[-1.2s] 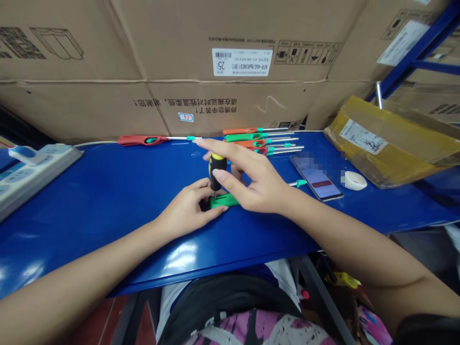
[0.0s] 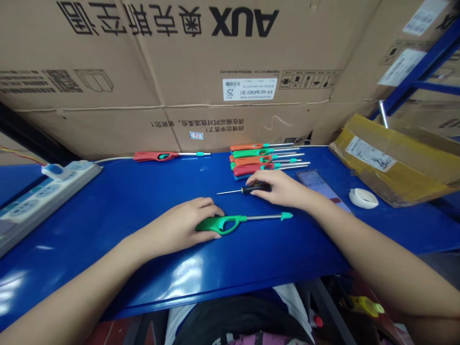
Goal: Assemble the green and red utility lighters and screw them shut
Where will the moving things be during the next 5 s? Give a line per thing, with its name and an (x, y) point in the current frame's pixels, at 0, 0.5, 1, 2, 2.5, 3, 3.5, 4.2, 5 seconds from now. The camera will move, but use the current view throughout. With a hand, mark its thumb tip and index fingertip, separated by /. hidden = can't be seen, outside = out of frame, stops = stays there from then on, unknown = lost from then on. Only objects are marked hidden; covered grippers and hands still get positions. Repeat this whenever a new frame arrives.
green utility lighter: (226, 225) (227, 198) (234, 216) (232, 218) (230, 200) (257, 162) (255, 156) stops
red lighter shell half: (156, 155) (156, 155) (156, 155) (156, 155) (156, 155) (161, 155) (147, 179) (221, 226) (224, 208)
metal nozzle with igniter wires: (193, 154) (193, 154) (193, 154) (193, 154) (193, 154) (193, 154) (180, 165) (210, 184) (259, 216)
teal lighter trigger: (163, 156) (163, 156) (163, 156) (163, 156) (163, 156) (162, 156) (149, 179) (225, 226) (235, 224)
left hand: (218, 233)/(224, 219) (215, 204)/(216, 208) (229, 218)/(227, 227) (224, 222)/(228, 227) (215, 200)/(221, 194) (162, 163)/(167, 153) (146, 183)/(144, 179) (225, 239)/(227, 220) (216, 210)/(218, 213)
right hand: (251, 192)/(246, 188) (274, 184)/(268, 182) (247, 220)/(244, 218) (248, 216)/(249, 220) (247, 200)/(241, 197) (273, 163)/(267, 162) (270, 159)/(260, 153) (248, 225)/(247, 218) (246, 204)/(251, 208)

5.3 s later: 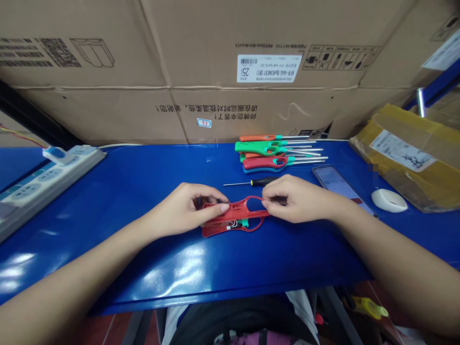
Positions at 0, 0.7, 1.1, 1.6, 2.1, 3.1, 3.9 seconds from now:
red lighter shell half: (237, 209) (247, 234) stops
red lighter shell half: (231, 227) (236, 216) (237, 212) (238, 210) (238, 210) (233, 210) (235, 200)
metal nozzle with igniter wires: (271, 212) (271, 208) (274, 203) (273, 197) (265, 208) (253, 219) (262, 215)
teal lighter trigger: (244, 223) (245, 212) (251, 210) (251, 212) (250, 212) (250, 213) (267, 209)
clear lighter fuel tank: (218, 225) (217, 211) (218, 208) (217, 201) (229, 212) (224, 208) (220, 202)
left hand: (228, 213)/(229, 207) (218, 220)/(225, 208) (221, 213)/(227, 208) (223, 206)/(225, 202) (228, 219)/(234, 213) (229, 215)/(230, 207) (226, 203)/(223, 198)
right hand: (266, 207)/(278, 213) (279, 210)/(274, 207) (276, 208)/(275, 207) (274, 208)/(277, 207) (252, 217)/(252, 215) (256, 210)/(252, 211) (271, 213)/(276, 211)

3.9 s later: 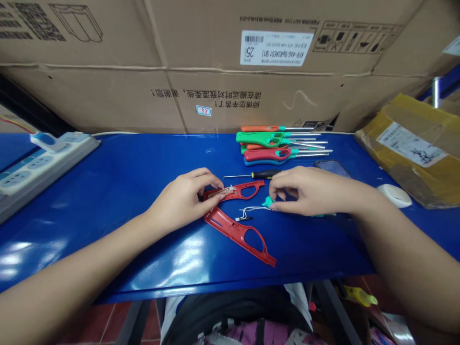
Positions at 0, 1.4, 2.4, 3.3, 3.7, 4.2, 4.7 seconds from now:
red lighter shell half: (239, 235) (244, 238) (235, 216) (237, 216) stops
metal nozzle with igniter wires: (262, 208) (262, 208) (262, 208) (262, 208) (274, 201) (276, 196) (274, 208)
teal lighter trigger: (268, 202) (263, 198) (250, 201) (261, 188) stops
clear lighter fuel tank: (220, 194) (232, 206) (233, 200) (237, 200) (233, 201) (231, 197) (232, 196)
left hand: (226, 195)/(223, 190) (224, 241)/(227, 225) (230, 226)/(228, 209) (233, 223)/(234, 208) (229, 221)/(229, 212) (229, 219)/(227, 212) (228, 218)/(233, 207)
right hand: (272, 206)/(277, 204) (276, 203)/(267, 200) (257, 203)/(257, 203) (267, 186)/(266, 188) (283, 197)/(285, 197) (280, 200)/(281, 198) (279, 210)/(279, 211)

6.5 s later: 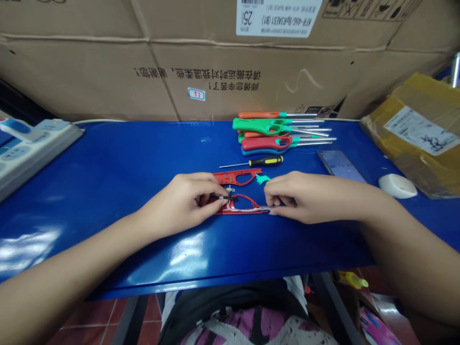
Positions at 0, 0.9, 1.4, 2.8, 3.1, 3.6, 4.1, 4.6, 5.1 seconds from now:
red lighter shell half: (233, 207) (233, 207) (233, 207) (230, 209) (228, 213) stops
metal nozzle with igniter wires: (269, 208) (276, 205) (276, 208) (260, 210) (259, 213) (267, 214) (267, 216) (268, 217) (280, 220)
teal lighter trigger: (262, 178) (263, 179) (262, 188) (248, 200) (244, 205) (244, 206) stops
left hand: (224, 201)/(229, 199) (223, 203)/(229, 200) (224, 203)/(230, 200) (227, 203)/(230, 203) (231, 206)/(234, 203) (231, 207)/(234, 203) (234, 207)/(234, 206) (234, 209)/(236, 203) (227, 217)/(237, 206)
right hand: (277, 210)/(278, 214) (271, 183)/(274, 179) (273, 188)/(267, 182) (244, 199)/(243, 202) (239, 203)/(238, 203) (239, 202)/(240, 202) (240, 208)/(239, 205) (238, 205)/(240, 202) (239, 210)/(243, 204)

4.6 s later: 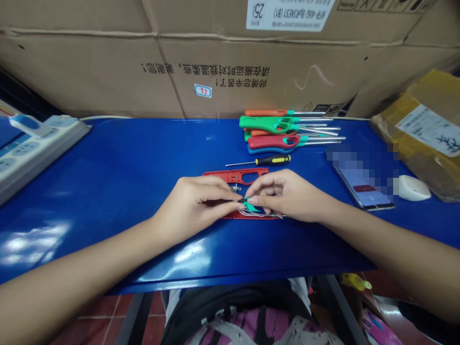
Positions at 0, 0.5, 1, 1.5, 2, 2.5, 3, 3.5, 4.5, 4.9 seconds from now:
metal nozzle with igniter wires: (277, 217) (289, 220) (277, 216) (285, 212) (263, 213) (261, 217) stops
left hand: (242, 208)/(244, 202) (235, 216)/(245, 205) (237, 216)/(243, 204) (238, 215)/(244, 202) (238, 215)/(244, 202) (238, 216)/(244, 203) (239, 215)/(245, 201) (241, 208)/(247, 203) (238, 206)/(238, 209) (237, 208)/(238, 212)
right hand: (246, 204)/(247, 201) (247, 209)/(250, 203) (254, 201)/(259, 199) (271, 215)/(274, 220) (267, 206)/(265, 210) (265, 218)/(267, 215) (268, 208)/(269, 215) (264, 207)/(270, 216) (273, 210)/(272, 222) (271, 211)/(272, 221)

